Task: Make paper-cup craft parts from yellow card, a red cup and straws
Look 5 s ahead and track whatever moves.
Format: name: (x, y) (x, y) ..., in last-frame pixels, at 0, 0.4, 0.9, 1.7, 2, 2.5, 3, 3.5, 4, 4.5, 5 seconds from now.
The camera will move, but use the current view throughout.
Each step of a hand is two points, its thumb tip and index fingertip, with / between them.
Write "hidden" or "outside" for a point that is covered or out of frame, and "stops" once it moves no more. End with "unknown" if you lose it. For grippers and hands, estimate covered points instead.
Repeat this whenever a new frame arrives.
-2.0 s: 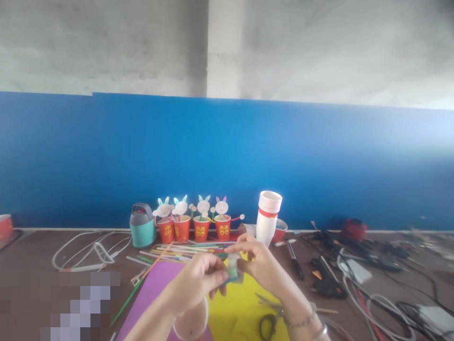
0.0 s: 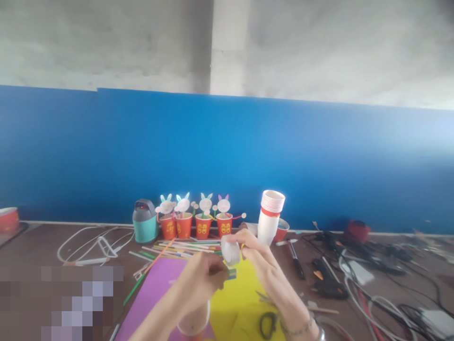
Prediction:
bundle of green, white and blue straws: (231, 275) (233, 276) (231, 271) (227, 265) (215, 265) (204, 244) (217, 240) (221, 245) (212, 273) (214, 264) (216, 266)
clear tape roll: (230, 250) (233, 248) (239, 241) (235, 243) (229, 247) (224, 250) (229, 254) (236, 252) (226, 259) hidden hidden
left hand: (225, 275)/(226, 284) (226, 278)/(224, 293) (229, 272)/(233, 283) (224, 263)/(225, 272) (221, 264)/(226, 270) (210, 242)/(212, 252) (216, 240)/(219, 247) (225, 244)/(226, 252) (226, 243)/(227, 253) (223, 242)/(221, 249) (225, 244)/(221, 245)
right hand: (241, 246)/(226, 242) (232, 245)/(230, 231) (239, 236)/(236, 227) (234, 244)/(232, 230) (228, 253)/(226, 236) (234, 267)/(223, 238) (229, 257)/(226, 246) (236, 256)/(228, 237) (232, 254)/(218, 243) (233, 251)/(220, 241) (229, 249)/(223, 246)

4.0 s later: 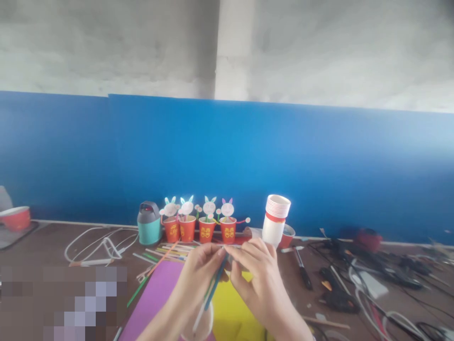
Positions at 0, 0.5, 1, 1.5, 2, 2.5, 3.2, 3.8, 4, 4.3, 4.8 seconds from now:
bundle of green, white and blue straws: (216, 278) (218, 269) (221, 272) (222, 266) (223, 253) (222, 266) (222, 254) (219, 271) (218, 267) (223, 253) (222, 252)
clear tape roll: (231, 264) hidden hidden hidden (240, 264) (241, 263) (235, 264) (239, 267) (238, 265) (236, 266) (231, 264)
left hand: (231, 248)/(231, 258) (228, 246)/(225, 254) (229, 248)/(225, 249) (228, 247)/(230, 249) (222, 243)/(223, 252) (228, 247)/(227, 249) (224, 245)/(224, 251) (228, 248)/(228, 253) (227, 246)/(223, 257) (230, 255)/(226, 254) (221, 249)/(225, 258)
right hand: (237, 260)/(222, 247) (237, 256)/(225, 245) (234, 254)/(227, 251) (232, 254)/(227, 244) (234, 260)/(227, 257) (232, 258)/(225, 249) (228, 260)/(223, 245) (231, 262)/(224, 245) (230, 263)/(226, 240) (227, 266)/(223, 240) (226, 272)/(223, 242)

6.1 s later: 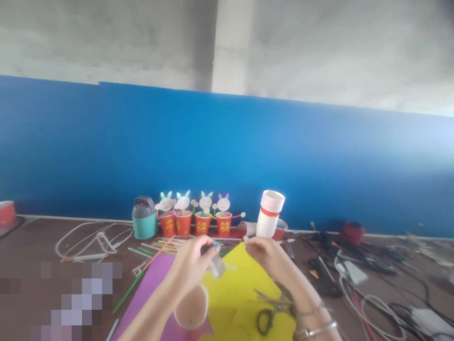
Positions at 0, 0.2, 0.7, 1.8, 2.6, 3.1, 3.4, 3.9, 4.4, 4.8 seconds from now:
bundle of green, white and blue straws: (216, 246) (215, 245) (220, 248) (222, 254) (225, 255) (230, 258) (230, 258) (232, 255) (231, 250) (230, 248)
clear tape roll: (216, 266) (223, 257) (233, 266) (239, 273) (236, 272) (239, 276) (239, 285) (240, 283) (240, 280) (239, 278)
black-handled scissors: (276, 308) (276, 308) (276, 308) (270, 277) (253, 274) (250, 270) (250, 272) (252, 271) (250, 272) (258, 272)
left hand: (218, 245)/(216, 251) (217, 245)/(215, 250) (226, 250)/(222, 255) (232, 253)/(226, 254) (228, 259)/(230, 258) (231, 261)/(235, 262) (232, 265)/(235, 262) (234, 260)/(235, 259) (234, 254)/(233, 254) (232, 253)/(232, 253)
right hand: (247, 250)/(243, 254) (282, 286)/(276, 293) (301, 297)/(286, 291) (264, 276)/(258, 261) (263, 286)/(252, 271) (257, 278)/(244, 268) (260, 281)/(247, 275) (260, 280)/(249, 274) (262, 283)/(251, 273) (267, 287)/(258, 273)

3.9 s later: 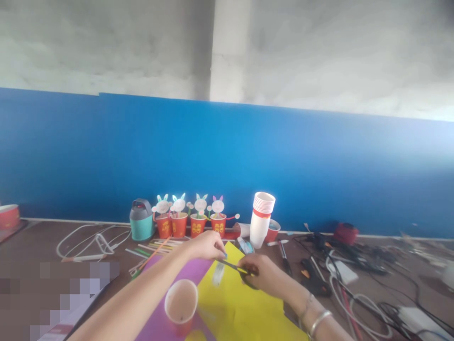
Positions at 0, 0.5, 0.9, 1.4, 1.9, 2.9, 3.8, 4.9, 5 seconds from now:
bundle of green, white and blue straws: (223, 255) (222, 249) (221, 248) (223, 253) (224, 247) (203, 253) (217, 261) (224, 249) (224, 249)
clear tape roll: (219, 274) (221, 272) (219, 270) (218, 275) (201, 288) stops
left hand: (224, 259)/(226, 258) (225, 253)/(225, 254) (223, 252)/(224, 252) (225, 258)/(227, 257) (227, 251)/(226, 249) (208, 232)/(214, 238) (217, 240)/(216, 246) (223, 257)/(221, 251) (225, 255)/(223, 252)

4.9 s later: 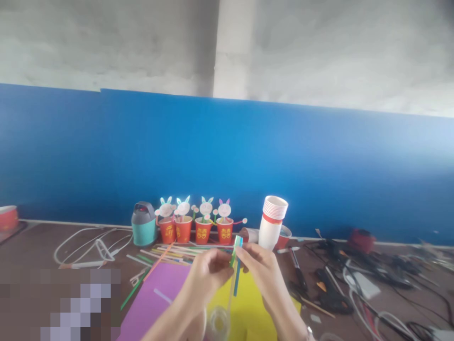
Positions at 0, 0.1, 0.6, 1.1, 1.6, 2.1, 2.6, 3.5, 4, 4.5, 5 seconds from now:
bundle of green, white and blue straws: (236, 261) (237, 261) (236, 263) (237, 267) (231, 269) (219, 259) (219, 268) (218, 270) (218, 263) (231, 256) (233, 267)
left hand: (235, 270)/(232, 263) (237, 269)/(234, 264) (241, 273)/(237, 270) (227, 271)/(232, 282) (234, 258)/(235, 266) (223, 246)/(220, 259) (228, 260)/(220, 275) (230, 271)/(227, 279) (226, 258)/(229, 253) (221, 253)/(227, 244) (225, 257)/(225, 267)
right hand: (235, 246)/(235, 255) (236, 245)/(235, 255) (233, 247)/(233, 257) (231, 257)/(230, 261) (225, 261)/(220, 254) (228, 269)/(223, 271) unknown

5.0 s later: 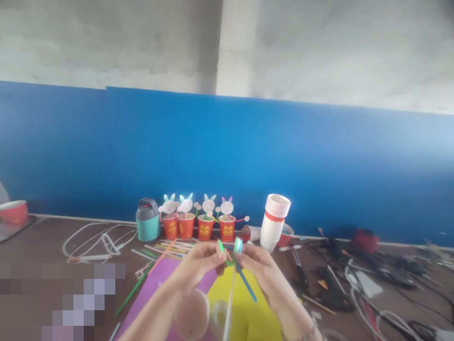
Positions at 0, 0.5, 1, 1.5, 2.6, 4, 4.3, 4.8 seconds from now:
bundle of green, white and blue straws: (236, 262) (237, 257) (231, 257) (222, 252) (225, 266) (220, 261) (221, 255) (223, 258)
red paper cup with white inside: (192, 315) (192, 315) (192, 315) (192, 315) (208, 323) hidden hidden hidden
left hand: (229, 253)/(228, 262) (225, 257)/(227, 256) (205, 267)/(208, 261) (218, 246)/(216, 249) (222, 265)/(225, 280) (235, 270)/(231, 247) (232, 268)/(231, 253) (235, 268)/(232, 247)
right hand: (233, 251)/(227, 252) (237, 247)/(230, 246) (235, 245)/(227, 245) (220, 266)/(222, 261) (228, 263)/(225, 271) (222, 258)/(220, 257) stops

